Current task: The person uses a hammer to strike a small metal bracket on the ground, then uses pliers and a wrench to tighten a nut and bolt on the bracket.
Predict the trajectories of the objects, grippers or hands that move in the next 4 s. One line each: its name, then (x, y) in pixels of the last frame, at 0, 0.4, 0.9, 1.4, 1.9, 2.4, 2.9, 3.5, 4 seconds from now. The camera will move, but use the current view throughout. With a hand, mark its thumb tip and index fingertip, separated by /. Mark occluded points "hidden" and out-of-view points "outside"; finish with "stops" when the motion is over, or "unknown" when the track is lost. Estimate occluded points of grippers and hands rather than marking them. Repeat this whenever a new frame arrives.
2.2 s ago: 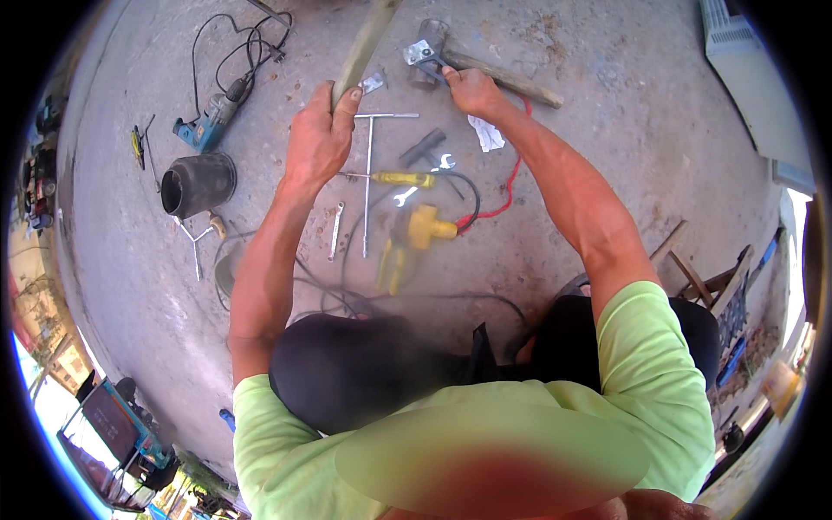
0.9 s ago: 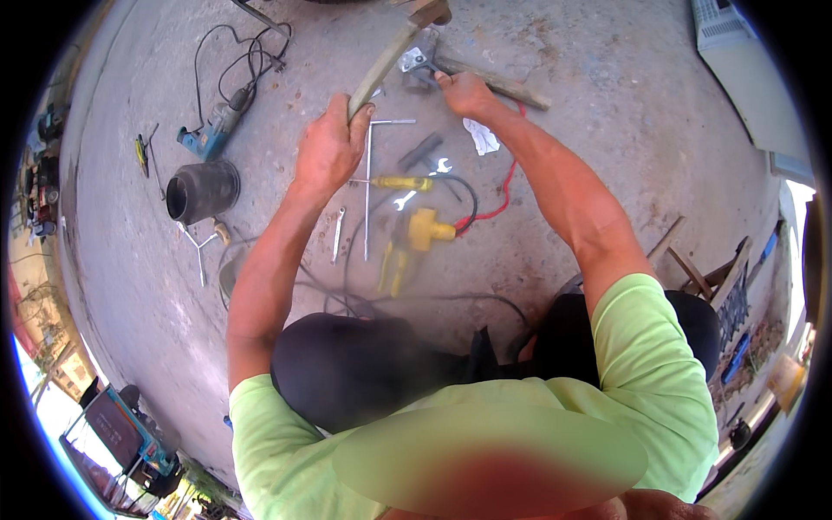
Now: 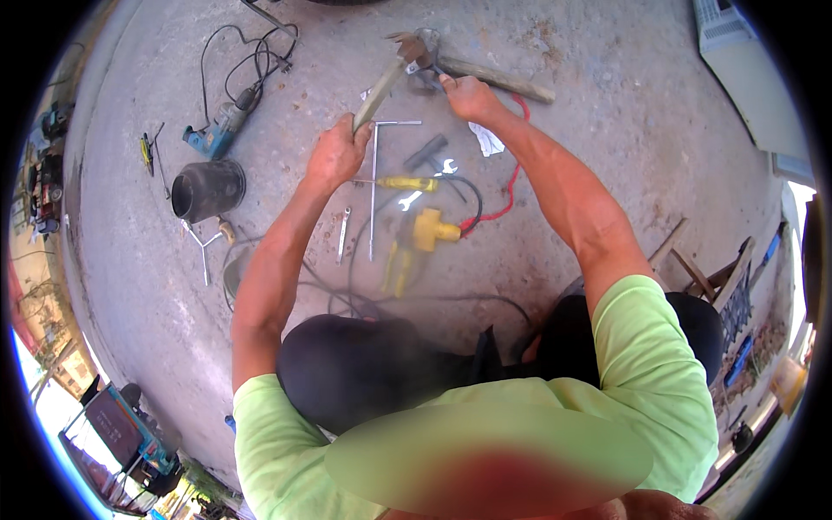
claw hammer with pale handle: (381, 88) (386, 91) (380, 88) (369, 92) (356, 168) (355, 138) (371, 68) (367, 85) (370, 98)
left hand: (369, 118)/(352, 126) (372, 121)/(355, 127) (373, 118)/(356, 127) (363, 127)/(354, 142) (362, 187)/(366, 200) (357, 169)/(356, 181) (368, 104)/(353, 117) (366, 119)/(350, 127) (366, 130)/(352, 139)

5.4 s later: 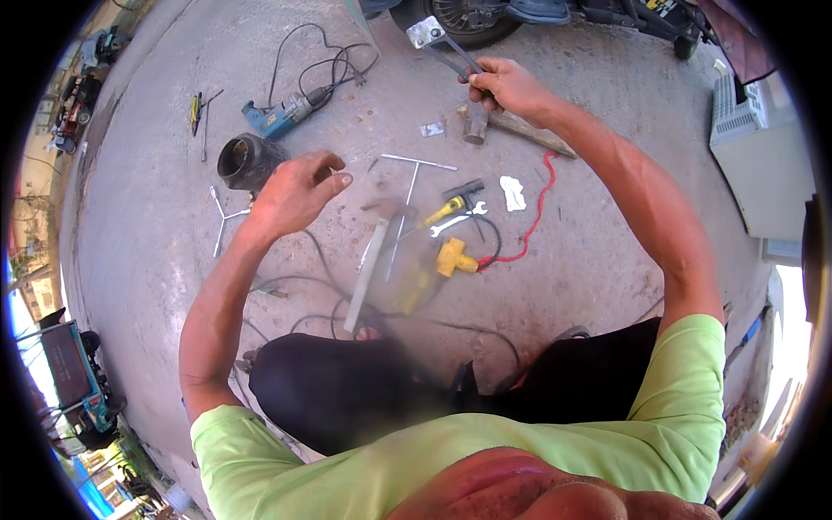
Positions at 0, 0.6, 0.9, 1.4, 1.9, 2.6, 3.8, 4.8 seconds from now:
black slotted bracket with silver plate: (451, 55) (445, 80) (406, 64) (428, 70) (440, 70) (439, 69) (452, 62) (467, 69)
left hand: (348, 177)/(341, 166) (439, 82)/(445, 80) (401, 58)/(412, 63) (415, 66)/(425, 76) (429, 74)/(434, 83) (429, 77)/(430, 86) (446, 96)/(437, 100) (410, 91)/(410, 89)
right hand: (471, 77)/(464, 82) (441, 118)/(430, 112) (463, 94)/(456, 95) (485, 37)/(480, 45) (484, 46)/(483, 53) (495, 35)/(485, 45) (501, 32)/(491, 42) (523, 60)/(518, 54)

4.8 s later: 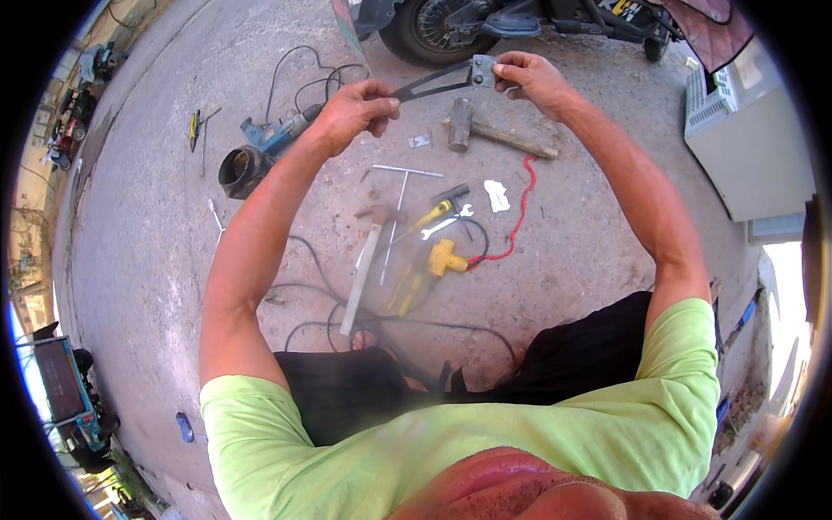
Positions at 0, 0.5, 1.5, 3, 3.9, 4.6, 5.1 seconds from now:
black slotted bracket with silver plate: (445, 81) (449, 86) (421, 67) (432, 57) (433, 45) stops
left hand: (396, 101)/(396, 100) (417, 119)/(416, 121) (433, 84)/(437, 80) (373, 68)/(378, 62) (375, 57)/(381, 51) stops
right hand: (494, 69)/(489, 66) (485, 52)/(481, 52) (452, 89)/(447, 81) (493, 58)/(483, 47) (496, 41)/(480, 40) (484, 42)/(478, 55) (489, 45)/(481, 54)

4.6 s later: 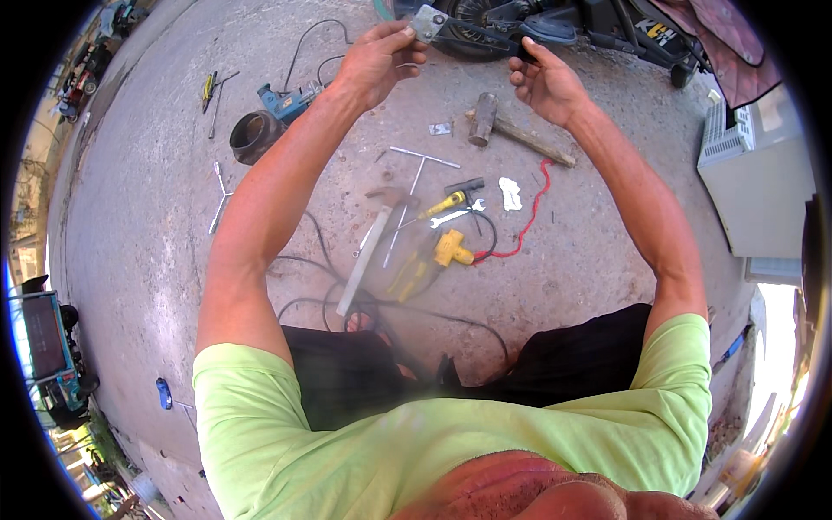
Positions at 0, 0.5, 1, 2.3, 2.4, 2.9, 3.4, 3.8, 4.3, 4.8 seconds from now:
black slotted bracket with silver plate: (471, 35) (474, 37) (466, 45) (455, 46) (444, 48) (436, 32) (466, 13) (469, 8) (457, 6) (450, 6)
left hand: (409, 32)/(415, 28) (414, 34)/(420, 31) (414, 35)/(418, 33) (430, 45)/(442, 46) (422, 46)/(434, 48) (418, 32)/(424, 33) (449, 16)/(454, 17) (454, 10)/(458, 14) stops
right hand: (525, 42)/(516, 53) (529, 45)/(519, 52) (514, 65)/(510, 61) (487, 52)/(491, 52) (478, 54)/(483, 52) (475, 33)/(471, 28) (501, 19)/(498, 13) (502, 16)/(500, 9) (459, 3)/outside outside/(456, 4)

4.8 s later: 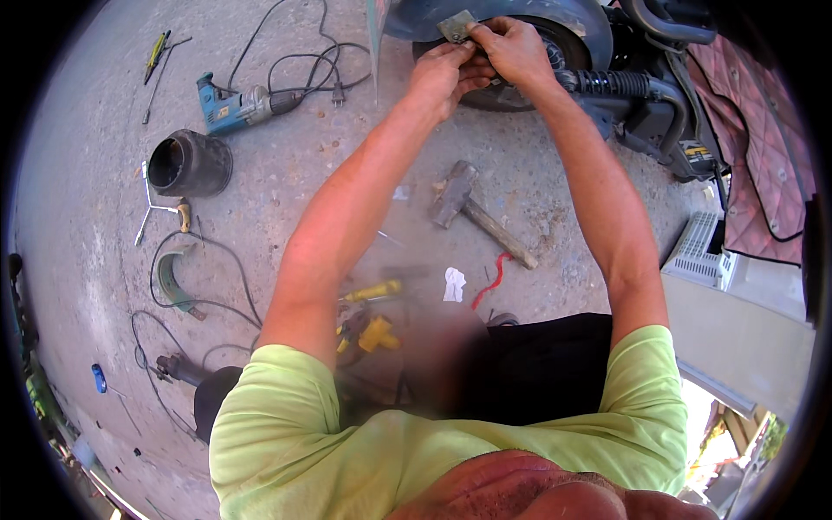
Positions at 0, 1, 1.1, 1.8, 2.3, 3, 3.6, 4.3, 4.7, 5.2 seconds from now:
left hand: (468, 42)/(477, 47) (436, 31)/(436, 30) (437, 32)/(436, 30) (436, 32)/(439, 31) (437, 31)/(437, 31) (437, 30)/(436, 32) (439, 48)/(440, 50) (437, 34)/(436, 40) (443, 32)/(439, 35) (442, 59)/(441, 64)

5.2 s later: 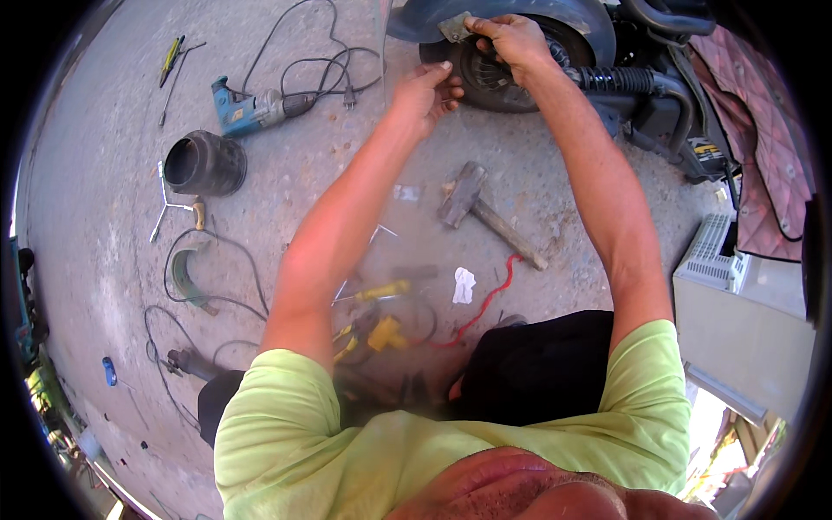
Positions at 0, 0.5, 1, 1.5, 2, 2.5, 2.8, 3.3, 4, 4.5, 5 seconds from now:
claw hammer with pale handle: hidden (304, 302) (304, 302) (304, 302) (304, 302) (304, 302) (304, 302) (304, 302) (264, 288) (236, 309) (236, 310)
black slotted bracket with silver plate: (468, 36) hidden hidden hidden (429, 174) (405, 208) (402, 208) (400, 208) (386, 207) stops
slim silver wrench: hidden hidden hidden hidden hidden hidden hidden (286, 315) (286, 315) (286, 315) (296, 298)
left hand: (447, 62)/(447, 67) (337, 193)/(335, 189) (280, 249)/(278, 248) (281, 249)/(280, 247) (321, 240)/(318, 232) (330, 229)/(325, 224) (315, 209)/(310, 205) (291, 297)/(285, 283) (269, 304)/(257, 295) (274, 302)/(267, 291) (299, 303)/(297, 298)
right hand: (467, 22)/(473, 27) (485, 16)/(488, 27) (485, 14)/(489, 19) (475, 14)/(482, 24) (403, 159)/(411, 153) (384, 183)/(384, 182) (382, 184)/(382, 182) (380, 184)/(380, 183) (364, 183)/(367, 185) (368, 187)/(370, 187) (370, 189)/(372, 189)

